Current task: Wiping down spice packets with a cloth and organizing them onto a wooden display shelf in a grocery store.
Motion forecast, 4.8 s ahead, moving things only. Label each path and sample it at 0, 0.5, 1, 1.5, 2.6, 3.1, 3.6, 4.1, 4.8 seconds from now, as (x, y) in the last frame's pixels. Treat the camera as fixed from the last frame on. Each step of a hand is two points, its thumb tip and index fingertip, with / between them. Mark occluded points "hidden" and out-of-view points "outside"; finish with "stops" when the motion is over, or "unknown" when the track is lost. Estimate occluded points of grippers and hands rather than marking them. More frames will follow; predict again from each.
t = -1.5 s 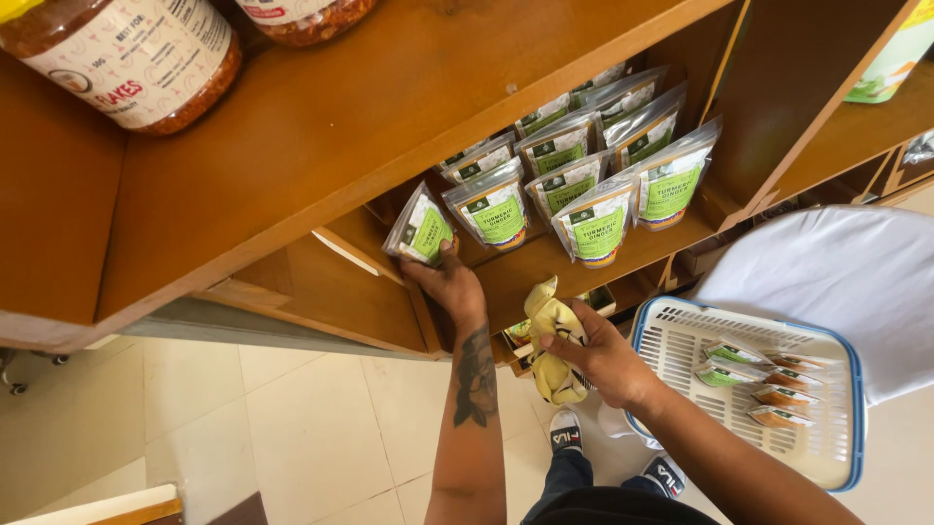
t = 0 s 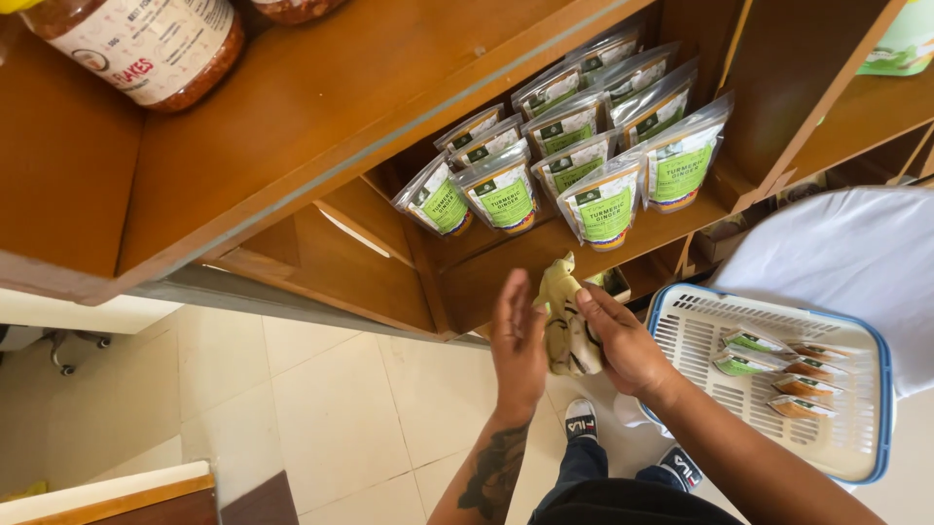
yellow patterned cloth: (566, 318) (642, 284) (721, 363) (720, 362) (857, 331) (758, 301) (787, 363) (727, 387) (595, 315)
green-label turmeric ginger packet: (744, 365) (744, 365) (744, 365) (738, 355) (725, 371) (739, 351) (714, 320) (671, 301) (532, 273)
left hand: (542, 310)/(516, 270) (669, 319)/(650, 274) (731, 362)/(723, 346) (723, 365)/(718, 357) (727, 373)/(741, 336) (737, 309)/(747, 319) (720, 312)/(710, 287) (672, 304)/(664, 291) (564, 312)/(525, 270)
right hand: (583, 291)/(565, 281) (661, 313)/(649, 293) (704, 372)/(715, 355) (726, 384)/(723, 367) (866, 336)/(857, 303) (743, 332)/(755, 301) (790, 369)/(778, 340) (729, 397)/(714, 366) (577, 276)/(571, 267)

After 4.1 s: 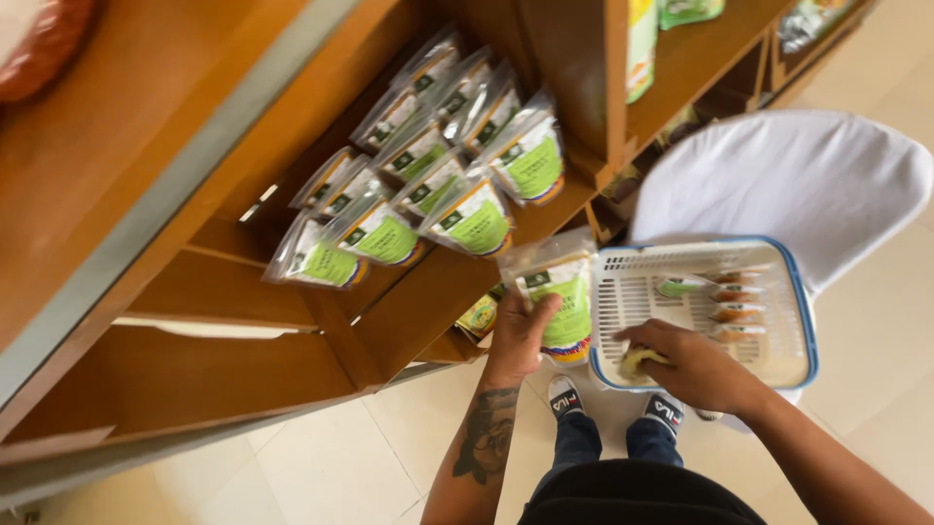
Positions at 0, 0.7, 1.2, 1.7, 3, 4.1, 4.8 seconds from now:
yellow patterned cloth: (639, 360) (479, 344) (428, 335) (426, 332) (433, 331) (576, 347) (682, 337)
green-label turmeric ginger packet: (558, 299) (409, 320) (343, 304) (337, 282) (340, 275) (334, 268) (334, 268)
left hand: (562, 299)/(555, 286) (459, 344)/(414, 311) (380, 305)/(330, 311) (371, 279)/(330, 291) (392, 299)/(343, 303) (549, 316)/(542, 300) (664, 333)/(666, 330)
right hand: (643, 370)/(624, 342) (451, 310)/(443, 302) (394, 302)/(397, 285) (395, 306)/(393, 289) (396, 304)/(391, 290) (581, 345)/(577, 322) (683, 320)/(689, 314)

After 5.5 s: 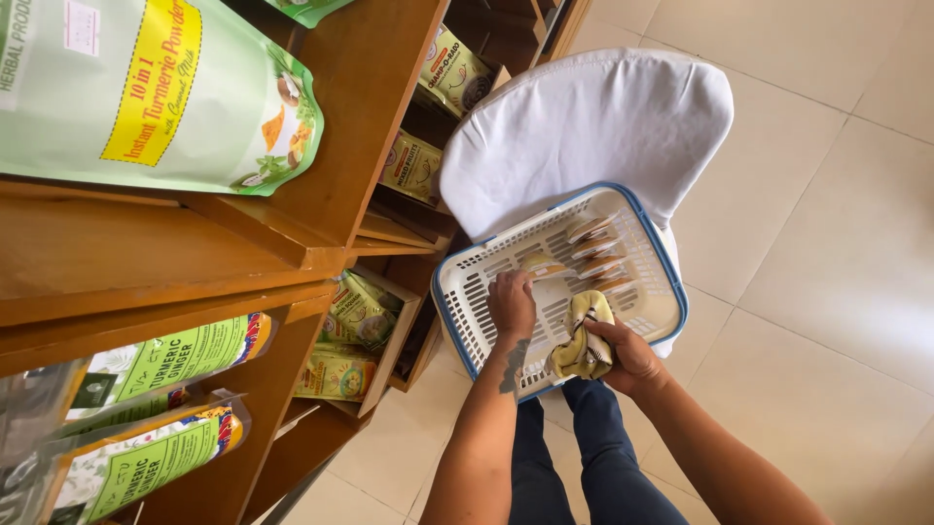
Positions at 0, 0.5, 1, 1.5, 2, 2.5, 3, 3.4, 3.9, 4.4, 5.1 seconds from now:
yellow patterned cloth: (584, 335) (579, 322) (493, 338) (517, 386) (384, 515) outside outside (254, 514) (251, 492) (251, 491) (245, 507)
green-label turmeric ginger packet: (539, 267) (527, 318) (476, 385) (441, 450) outside outside outside (142, 524) (144, 495) (145, 493) (140, 499)
left hand: (530, 286)/(528, 281) (505, 308)/(503, 307) (448, 365)/(453, 361) (388, 417)/(392, 404) outside outside outside (220, 509)/(174, 505) (224, 478)/(183, 473) stops
right hand: (586, 322)/(586, 307) (573, 330)/(576, 309) (510, 369)/(482, 341) (515, 376)/(503, 361) outside/(369, 516) outside outside/(189, 524) outside/(227, 476) (246, 518)/(228, 454) (251, 517)/(219, 453) outside/(215, 471)

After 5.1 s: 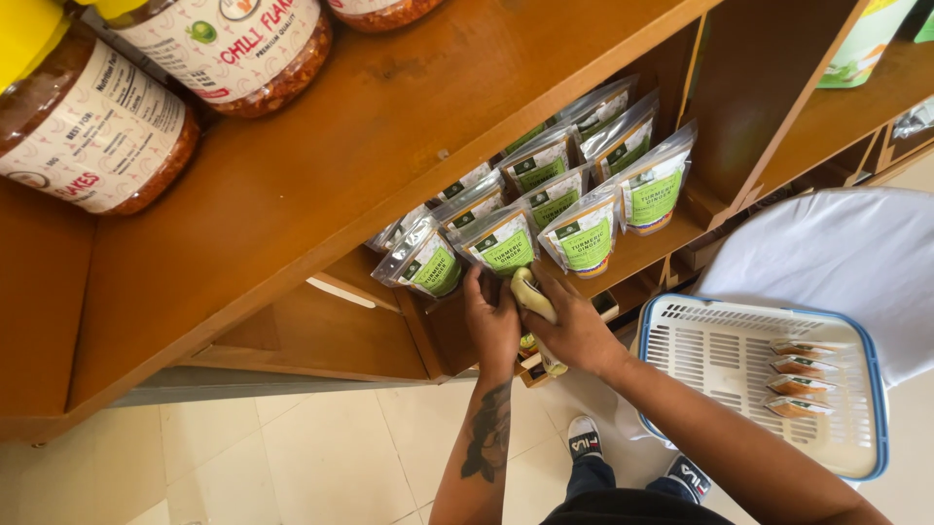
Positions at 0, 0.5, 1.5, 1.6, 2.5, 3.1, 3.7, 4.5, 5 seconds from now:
yellow patterned cloth: (533, 303) (590, 334) (709, 364) (722, 380) (743, 420) (753, 396) (845, 369) (730, 337) (741, 404)
orange-label turmeric packet: (797, 407) (797, 407) (797, 407) (797, 407) (774, 415) (735, 404) (725, 387) (687, 375) (704, 346)
left hand: (511, 284)/(484, 262) (554, 327)/(525, 302) (713, 387)/(707, 345) (723, 398)/(720, 360) (725, 416)/(723, 404) (731, 429)/(742, 377) (688, 335)/(736, 366) (648, 407)/(659, 337) (729, 333)/(683, 305)
right hand: (525, 319)/(532, 268) (579, 329)/(579, 333) (712, 356)/(697, 344) (723, 366)/(713, 361) (749, 439)/(748, 432) (766, 415)/(757, 402) (824, 373)/(831, 336) (726, 374)/(724, 335) (752, 435)/(738, 407)

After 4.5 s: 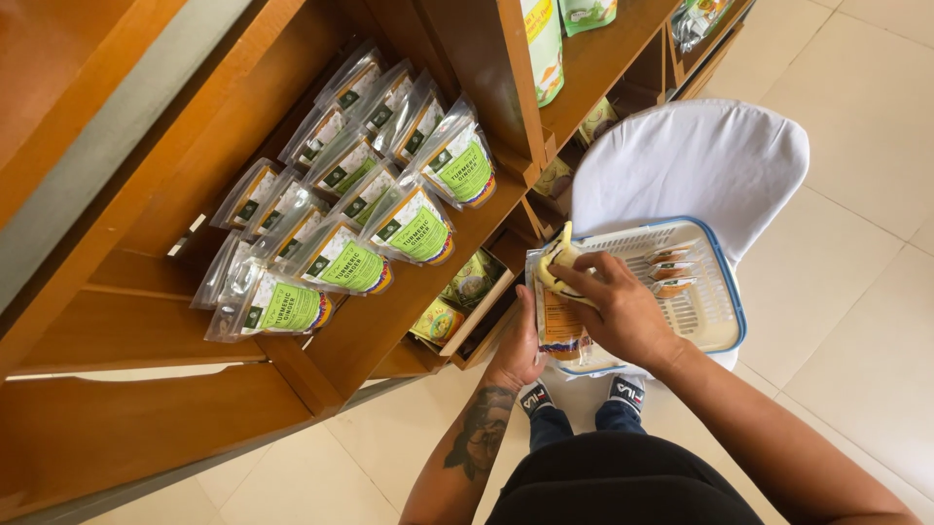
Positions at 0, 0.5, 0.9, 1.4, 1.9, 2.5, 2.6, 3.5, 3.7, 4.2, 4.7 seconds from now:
yellow patterned cloth: (560, 270) (584, 327) (576, 312) (605, 304) (506, 302) (431, 322) (432, 321) (468, 311) (485, 316) (569, 306) (645, 301)
orange-label turmeric packet: (559, 314) (535, 288) (539, 288) (542, 293) (441, 308) (354, 295) (356, 294) (364, 280) stops
left hand: (544, 355)/(524, 289) (540, 270)/(522, 254) (525, 277)/(541, 270) (544, 295)/(545, 281) (468, 313)/(443, 295) (387, 297)/(352, 289) (396, 301)/(349, 293) (409, 328)/(365, 334) (455, 321)/(428, 313) (554, 301)/(554, 281) (633, 307)/(640, 284)
right hand: (570, 303)/(553, 271) (601, 351)/(581, 331) (584, 335)/(564, 310) (581, 307)/(579, 281) (483, 305)/(481, 279) (417, 327)/(410, 304) (418, 327)/(413, 306) (458, 322)/(460, 302) (472, 322)/(473, 308) (563, 307)/(554, 288) (633, 305)/(644, 291)

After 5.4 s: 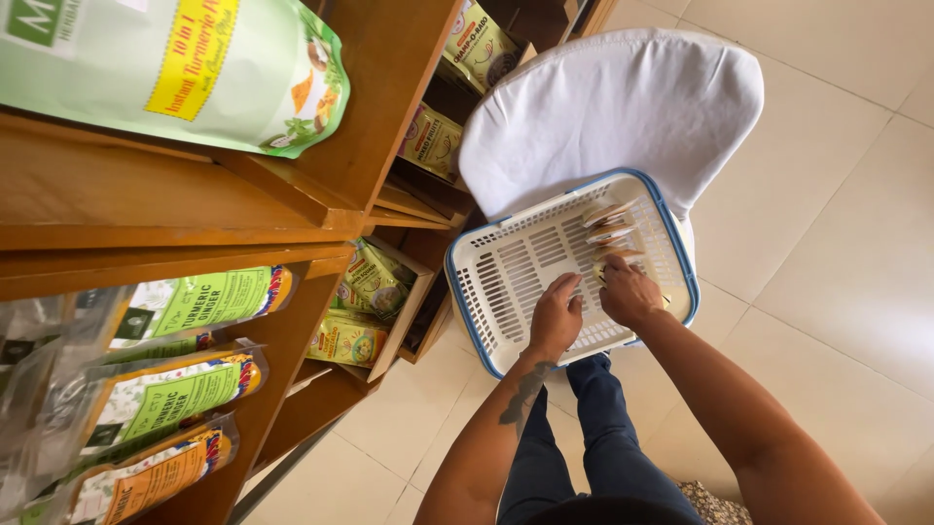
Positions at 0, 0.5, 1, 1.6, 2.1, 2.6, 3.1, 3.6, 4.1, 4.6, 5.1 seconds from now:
yellow patterned cloth: (604, 273) (554, 338) (547, 378) (434, 403) (503, 415) (508, 426) (425, 404) (473, 472) outside outside outside
orange-label turmeric packet: (620, 258) (533, 342) (480, 435) (427, 460) (413, 431) (398, 418) (437, 454) (356, 515) outside outside outside
left hand: (581, 300)/(581, 276) (554, 345)/(544, 296) (493, 415)/(486, 383) (388, 447)/(425, 387) (386, 407)/(411, 371) (370, 396)/(394, 364) (471, 443)/(453, 404) (379, 485)/(370, 445) outside outside outside
right hand: (604, 292)/(606, 277) (570, 354)/(553, 337) (539, 390)/(531, 334) (446, 437)/(425, 415) (509, 424)/(489, 403) (528, 442)/(509, 426) (465, 428)/(421, 425) (444, 464)/(432, 420) outside/(335, 495) outside/(269, 520) outside

